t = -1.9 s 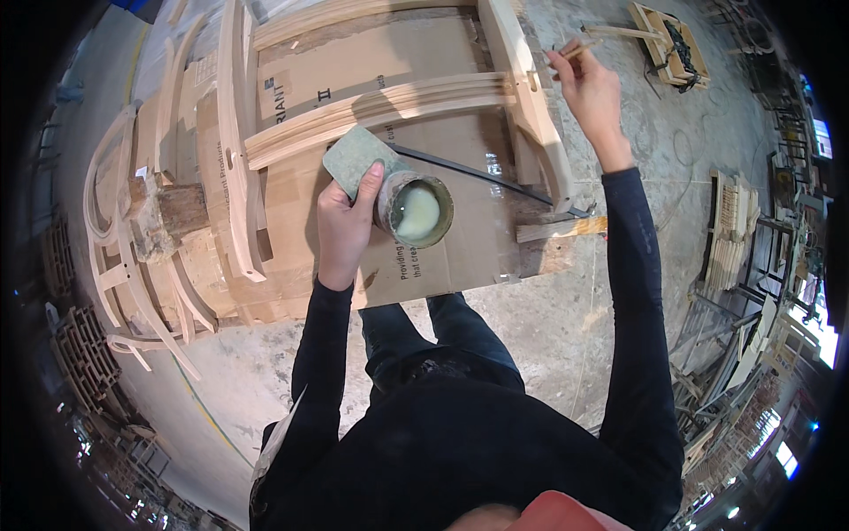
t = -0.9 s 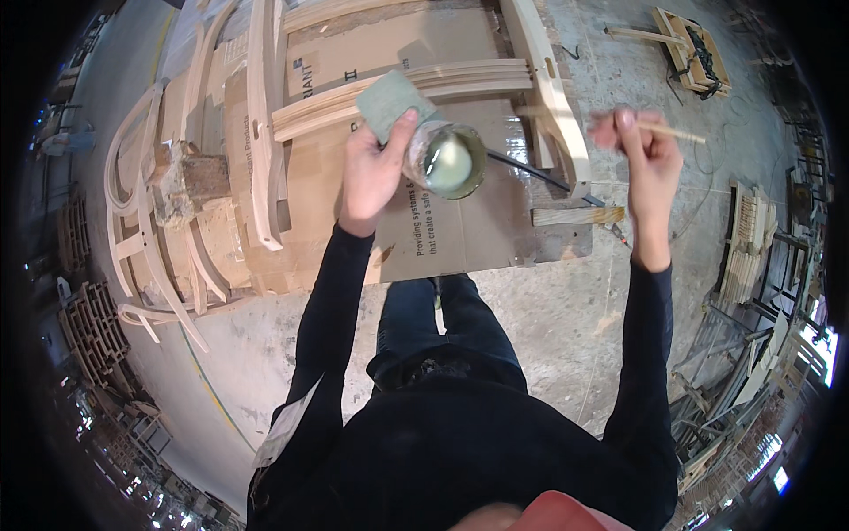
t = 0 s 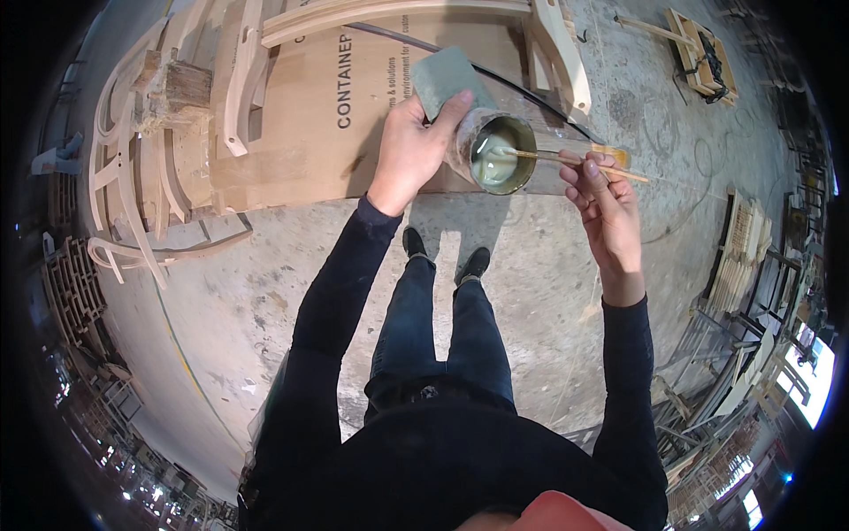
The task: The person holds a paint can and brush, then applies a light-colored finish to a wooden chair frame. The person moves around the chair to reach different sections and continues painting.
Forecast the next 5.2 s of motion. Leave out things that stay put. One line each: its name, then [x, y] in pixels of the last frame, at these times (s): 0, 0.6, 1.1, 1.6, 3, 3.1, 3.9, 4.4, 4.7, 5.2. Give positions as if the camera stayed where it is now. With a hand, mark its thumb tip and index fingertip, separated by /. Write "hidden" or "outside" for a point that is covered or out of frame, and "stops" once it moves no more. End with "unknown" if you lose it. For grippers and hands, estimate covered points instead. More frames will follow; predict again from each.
glue can with flat green handle: [495, 153] [545, 181] [508, 225] [513, 230] [485, 239] [484, 239] [471, 242] stops
thin wooden brush: [577, 163] [631, 149] [618, 115] [615, 111] [613, 147] [614, 147] [629, 148] [617, 117] [618, 120] [618, 125]
left hand: [466, 98]/[469, 106] [524, 140]/[524, 145] [482, 188]/[485, 196] [484, 193]/[488, 202] [450, 205]/[458, 208] [449, 205]/[457, 208] [435, 208]/[443, 213] [430, 212]/[438, 216] [434, 209]/[441, 215] [435, 207]/[442, 211]
right hand: [600, 159]/[586, 159] [649, 151]/[632, 146] [630, 114]/[619, 113] [625, 110]/[616, 106] [607, 133]/[613, 140] [606, 134]/[613, 140] [625, 141]/[626, 144] [624, 116]/[619, 111] [621, 118]/[617, 110] [624, 124]/[620, 119]

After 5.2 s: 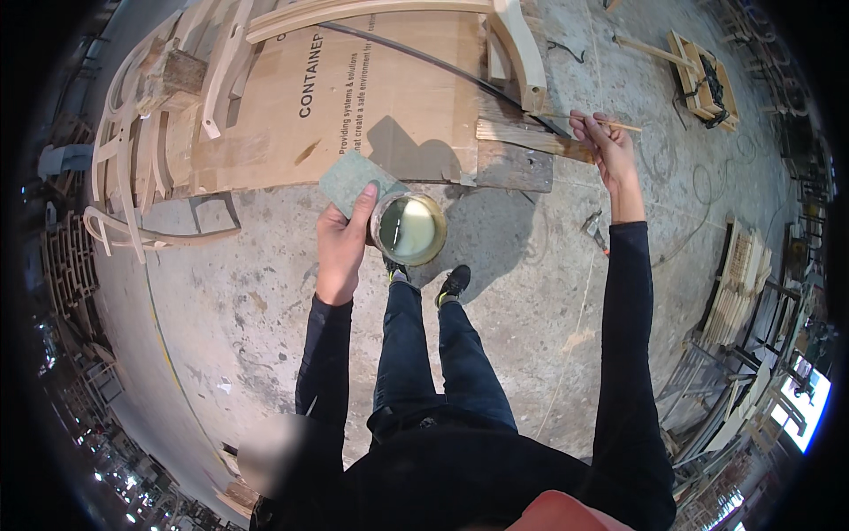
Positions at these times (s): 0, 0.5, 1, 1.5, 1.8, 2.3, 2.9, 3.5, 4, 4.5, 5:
glue can with flat green handle: [409, 228] [330, 200] [175, 206] [174, 186] [196, 174] [197, 187] [196, 197] [190, 208] [186, 217] [185, 223] [185, 225]
thin wooden brush: [588, 119] [423, 165] [198, 186] [208, 156] [219, 142] [263, 107] [271, 109] [273, 118] [234, 122] [223, 133] [207, 151]
left hand: [369, 188]/[379, 195] [282, 173]/[298, 177] [156, 184]/[169, 180] [157, 169]/[170, 169] [178, 161]/[190, 160] [178, 175]/[189, 175] [177, 185]/[187, 182] unknown
right hand: [593, 117]/[590, 113] [434, 149]/[449, 147] [189, 192]/[201, 187] [206, 146]/[213, 148] [221, 124]/[228, 128] [261, 99]/[270, 102] [271, 105]/[275, 102] [272, 112]/[278, 109] [230, 115]/[242, 123] [217, 130]/[225, 132] [204, 144]/[205, 146]

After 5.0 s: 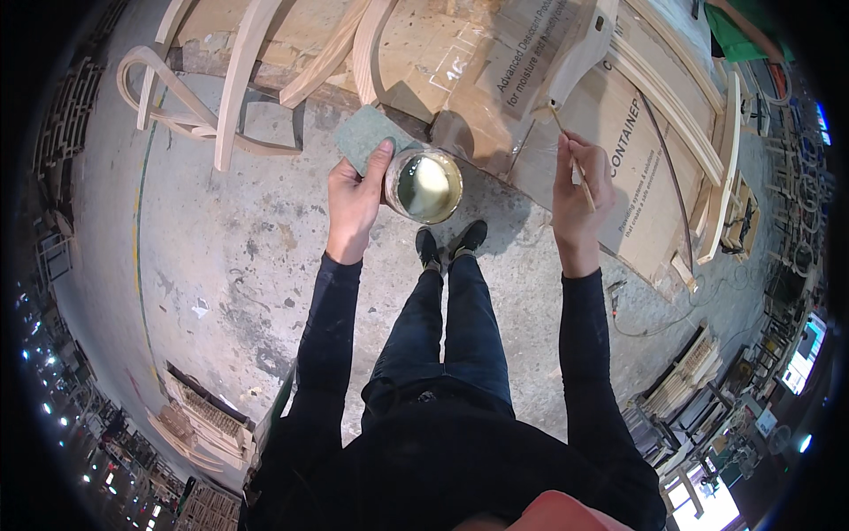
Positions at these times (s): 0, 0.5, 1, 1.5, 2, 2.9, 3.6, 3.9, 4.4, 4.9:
glue can with flat green handle: [424, 185] [425, 185] [425, 187] [444, 199] [378, 249] outside outside stops
thin wooden brush: [573, 157] [580, 157] [591, 168] [583, 235] [538, 293] [701, 83] [646, 44] [645, 39] [662, 45] [645, 25]
left hand: [386, 146]/[395, 151] [387, 148]/[395, 151] [387, 146]/[394, 149] [398, 140]/[407, 155] [329, 155]/[347, 173] outside outside outside [242, 31]/[232, 22] [289, 37]/[259, 14]
right hand: [568, 141]/[575, 149] [571, 144]/[579, 152] [583, 155]/[589, 162] [568, 223]/[580, 230] [525, 293]/[523, 281] [698, 87]/[695, 74] [644, 54]/[643, 52] [625, 13]/[627, 14] [647, 20]/[645, 25] [634, 13]/[635, 14]

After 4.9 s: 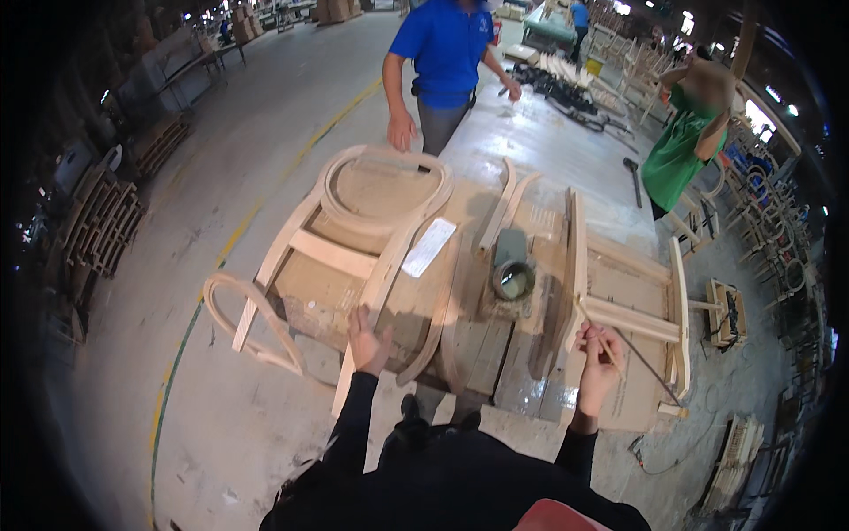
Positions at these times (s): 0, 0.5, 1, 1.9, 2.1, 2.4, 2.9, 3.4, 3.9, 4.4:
thin wooden brush: [598, 335] [578, 333] [545, 333] [548, 331] [561, 325] [575, 323] [542, 339] [526, 339] [510, 345] [505, 344]
wooden chair back frame with oval top: [263, 332] [263, 332] [263, 332] [263, 332] [267, 323] [267, 324] [252, 368] [251, 374] [260, 370] [258, 362]
left hand: [388, 331]/[363, 306] [395, 351]/[391, 340] [424, 368]/[423, 358] [378, 325]/[345, 303] [287, 288]/[256, 279] [274, 312]/[242, 304] [245, 358]/[224, 355] [239, 353]/[224, 351] [239, 350]/[223, 347] [247, 343]/[228, 337]
right hand: [593, 332]/[594, 328] [583, 339]/[582, 330] [560, 346]/[556, 338] [559, 332]/[555, 325] [571, 330]/[565, 324] [579, 324]/[571, 318] [549, 332]/[547, 339] [527, 354]/[530, 352] [503, 355]/[508, 343] [506, 355]/[498, 342]

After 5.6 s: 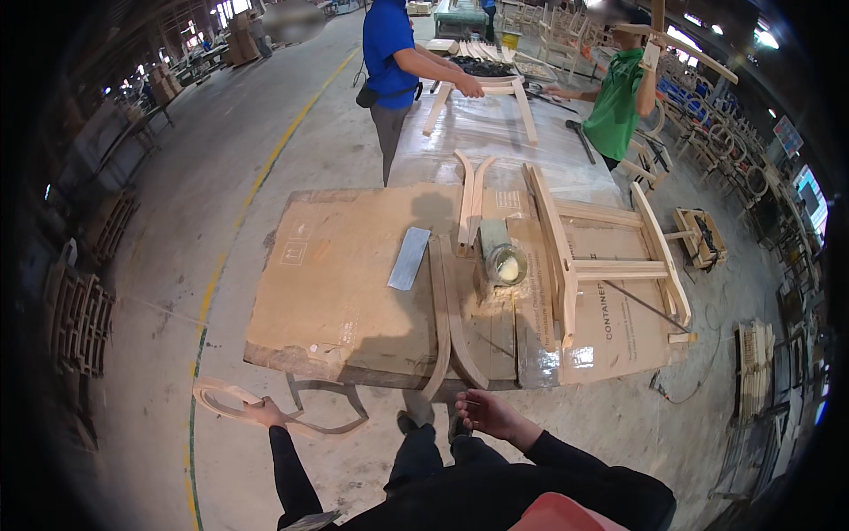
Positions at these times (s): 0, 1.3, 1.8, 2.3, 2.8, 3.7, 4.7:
wooden chair back frame with oval top: [276, 416] [226, 430] [171, 370] [207, 347] [283, 254] [333, 272] [336, 271]
left hand: [267, 397]/[249, 396] [123, 404]/[134, 404] unknown
right hand: [474, 392]/[461, 399] [336, 440]/[316, 404] [308, 440]/[297, 401] [292, 409]/[300, 383] [347, 298]/[342, 309] [379, 294]/[386, 290] [485, 357]/[475, 363]

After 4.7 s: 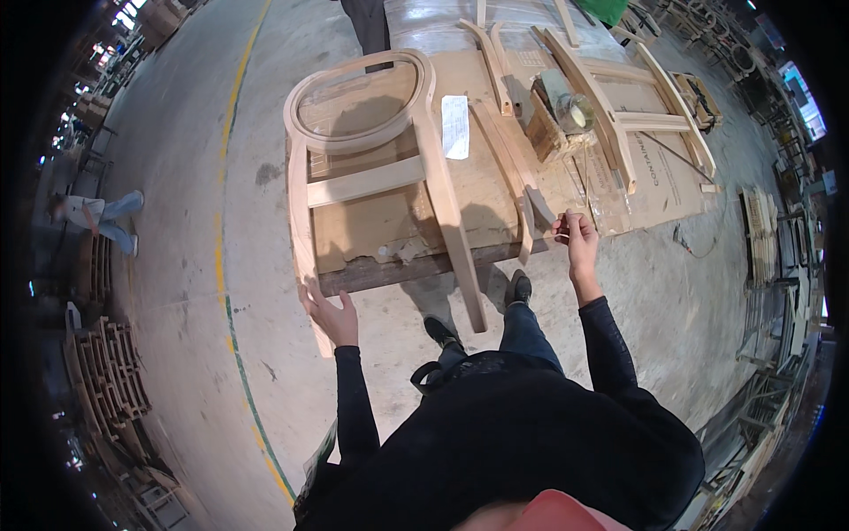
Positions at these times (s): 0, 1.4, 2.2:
thin wooden brush: [588, 210] [562, 197] [560, 200]
pair of curved wooden slats: [511, 170] [508, 180] [480, 185]
left hand: [340, 295]/[312, 281] [519, 186]/[485, 180] [464, 193]/[484, 175]
right hand: [571, 210]/[561, 218] [565, 222]/[562, 223] [557, 226]/[555, 225]

